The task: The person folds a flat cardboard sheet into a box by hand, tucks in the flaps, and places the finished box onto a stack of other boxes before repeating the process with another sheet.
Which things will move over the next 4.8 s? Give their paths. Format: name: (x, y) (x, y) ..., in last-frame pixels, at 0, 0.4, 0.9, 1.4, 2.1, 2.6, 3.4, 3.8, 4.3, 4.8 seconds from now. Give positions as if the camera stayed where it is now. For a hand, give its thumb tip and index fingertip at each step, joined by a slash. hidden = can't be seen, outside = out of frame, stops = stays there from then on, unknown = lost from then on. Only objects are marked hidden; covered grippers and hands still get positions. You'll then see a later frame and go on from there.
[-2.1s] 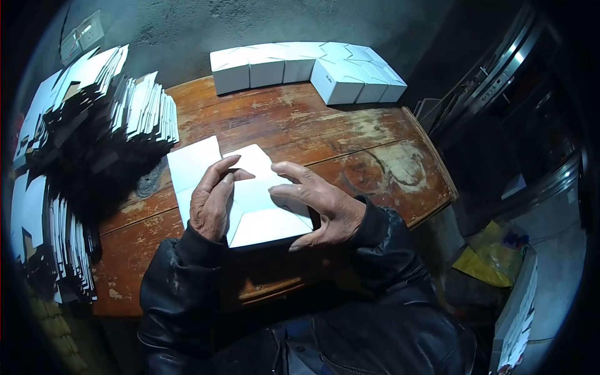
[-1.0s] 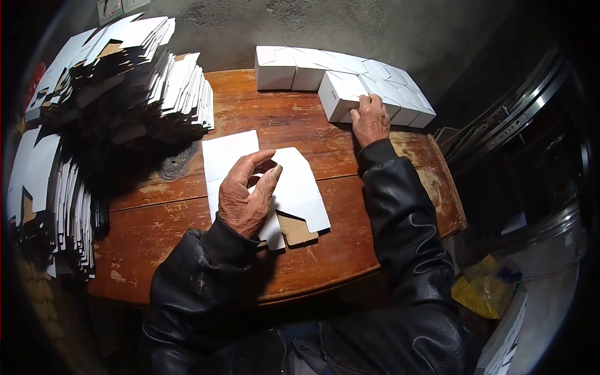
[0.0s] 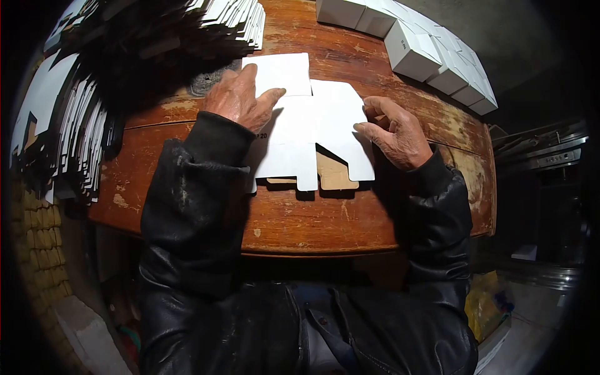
white cardboard box blank: (307, 124) (321, 124) (349, 128) (367, 132) (377, 95) (348, 113) (345, 119) (339, 130) (345, 149) (352, 158)
left hand: (274, 93)/(255, 83) (301, 76)/(253, 54) (316, 59)/(281, 58) (364, 105)/(300, 52) (306, 121)/(313, 80) (306, 136)/(325, 111) (295, 79)/(312, 60) (305, 79)/(326, 62) (330, 96)/(334, 68) (314, 99)/(334, 63)
right hand: (361, 125)/(366, 109) (373, 104)/(375, 80) (388, 110)/(395, 63) (421, 116)/(438, 52) (373, 179)/(429, 115) (406, 187)/(470, 80) (405, 127)/(399, 86) (384, 142)/(378, 120) (386, 116)/(404, 70) (405, 101)/(391, 86)

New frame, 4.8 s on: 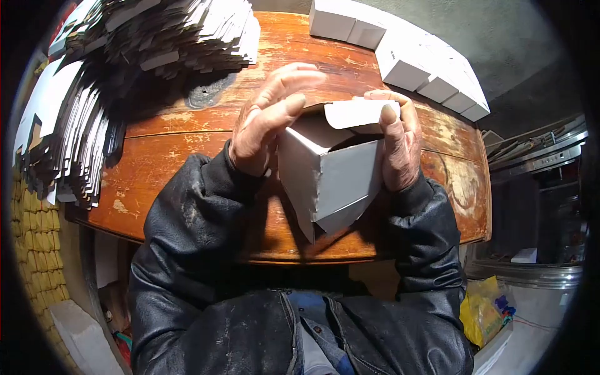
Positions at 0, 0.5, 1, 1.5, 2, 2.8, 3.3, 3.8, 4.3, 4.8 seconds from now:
white cardboard box blank: (335, 166) (336, 157) (338, 160) (327, 153) (337, 167) (335, 140) (337, 141) (330, 133) (333, 133) (333, 139)
left hand: (299, 112)/(319, 77) (305, 111)/(325, 92) (321, 133)/(333, 119) (299, 93)/(307, 97) (277, 76)/(297, 62) (297, 83)/(305, 68) (321, 134)/(316, 69) (296, 99)/(301, 64) (307, 123)/(303, 72) (313, 124)/(305, 95)
right hand: (386, 110)/(376, 96) (375, 107)/(368, 96) (374, 111)/(365, 111) (378, 111)/(353, 83) (387, 87)/(349, 110) (403, 98)/(396, 94) (367, 157)/(369, 114) (368, 130)/(378, 108) (364, 132)/(374, 100) (372, 131)/(373, 100)

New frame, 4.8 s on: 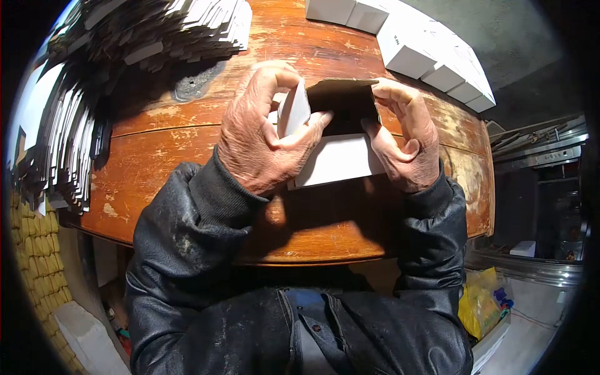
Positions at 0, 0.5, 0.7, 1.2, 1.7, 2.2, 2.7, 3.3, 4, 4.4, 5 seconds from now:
white cardboard box blank: (333, 134) (319, 141) (322, 141) (333, 146) (330, 148) (330, 146) (326, 150) (331, 149) (338, 154) (335, 165) (349, 174)
left hand: (309, 118)/(300, 84) (292, 100)/(280, 84) (311, 108)/(283, 77) (315, 106)/(307, 92) (309, 124)/(304, 105) (320, 156)/(319, 82) (296, 126)/(318, 106) (324, 153)/(324, 102) (313, 123)/(320, 102) (320, 117)/(320, 106) (318, 117)/(337, 108)
right hand: (377, 125)/(378, 90) (358, 143)/(358, 107) (352, 140)/(356, 98) (358, 129)/(362, 108) (350, 147)/(356, 117) (359, 130)/(367, 106) (355, 153)/(350, 128) (339, 168)/(346, 109) (344, 151)/(356, 110) (357, 128)/(343, 121) (357, 188)/(362, 114)

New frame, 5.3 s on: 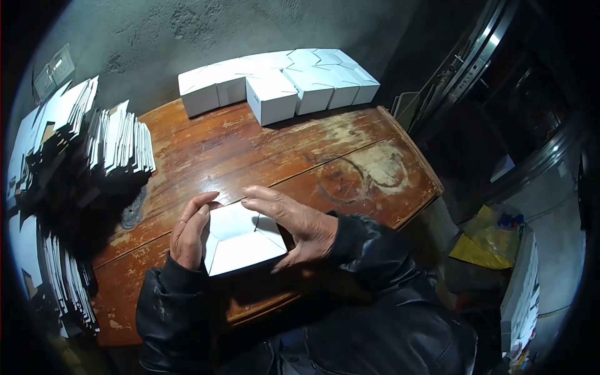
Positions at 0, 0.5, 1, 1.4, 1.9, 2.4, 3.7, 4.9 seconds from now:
white cardboard box blank: (242, 238) (265, 189) (342, 30) (336, 36) (337, 45) (334, 45) (331, 50) (331, 50)
left hand: (205, 209)/(217, 196) (187, 197)/(203, 180) (208, 201)/(201, 187) (214, 203)/(202, 192) (216, 211)/(206, 194) (223, 214)/(207, 196) (225, 219)/(216, 191) (147, 218)/(142, 208)
right hand: (280, 273)/(246, 202) (305, 232)/(277, 155) (344, 35)/(364, 27) (338, 39)/(358, 30) (338, 49)/(360, 35) (333, 53)/(364, 39) (362, 50)/(366, 38) (95, 134)/(103, 138)

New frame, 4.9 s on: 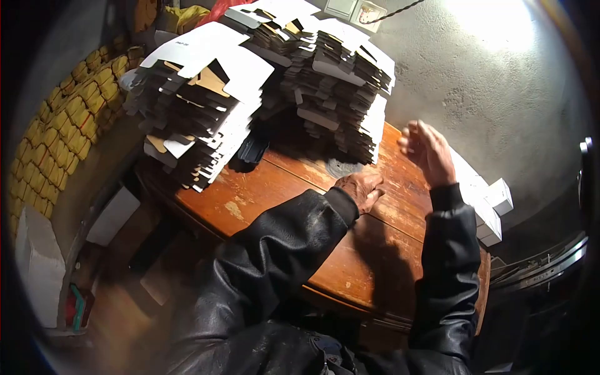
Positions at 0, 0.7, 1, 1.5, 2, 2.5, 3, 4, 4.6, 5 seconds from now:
white cardboard box blank: (211, 58) (211, 58) (211, 58) (211, 58) (211, 58) (211, 58) (211, 58) (207, 51) (205, 49) (200, 48)
left hand: (381, 194)/(381, 184) (375, 190)/(372, 185) (371, 190)/(372, 186) (370, 190)/(372, 187) (371, 194)/(371, 188) (366, 201)/(365, 199) (353, 211)/(351, 204) (158, 65)/(159, 60) (153, 68)/(150, 67) (138, 70)/(141, 68)
right hand: (422, 124)/(409, 125) (392, 57)/(385, 66) (390, 60)/(387, 67) (391, 62)/(385, 66) (393, 63)/(388, 69) (393, 77)/(394, 79) (265, 75)/(263, 102) (246, 67)/(237, 80) (231, 61)/(229, 70) (223, 72)/(218, 78)

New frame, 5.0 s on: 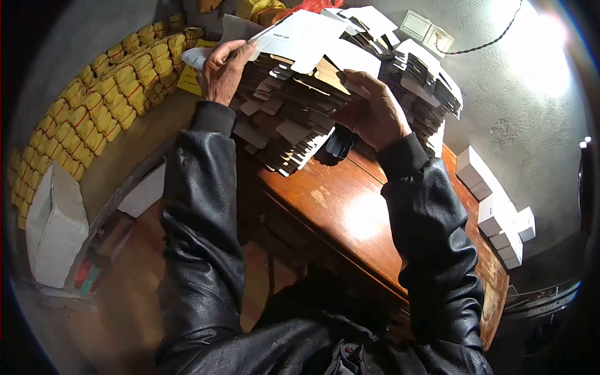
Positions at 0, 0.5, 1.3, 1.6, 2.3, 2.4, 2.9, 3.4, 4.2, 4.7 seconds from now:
stack of flat box blanks: (302, 73) (334, 88) (448, 246) (443, 248) (441, 248) (444, 250) (437, 248) stops
white cardboard box blank: (311, 41) (349, 45) (459, 229) (453, 227) (452, 221) (455, 222) (444, 211) (460, 211) (491, 213) (491, 236)
left hand: (252, 44)/(247, 43) (266, 39)/(253, 32) (448, 220)/(440, 203) (451, 226)/(442, 203) (450, 229)/(438, 202) (457, 228)/(443, 203) (444, 214)/(434, 193) (455, 220)/(450, 185) (497, 226)/(490, 217) (507, 232)/(502, 213)
right hand: (354, 74)/(342, 76) (408, 117)/(391, 104) (474, 268)/(468, 271) (479, 246)/(469, 254) (471, 245)/(469, 238) (471, 246)/(471, 234) (461, 232)/(465, 221) (478, 238)/(484, 223) (496, 250)/(512, 234) (508, 244)/(513, 237)

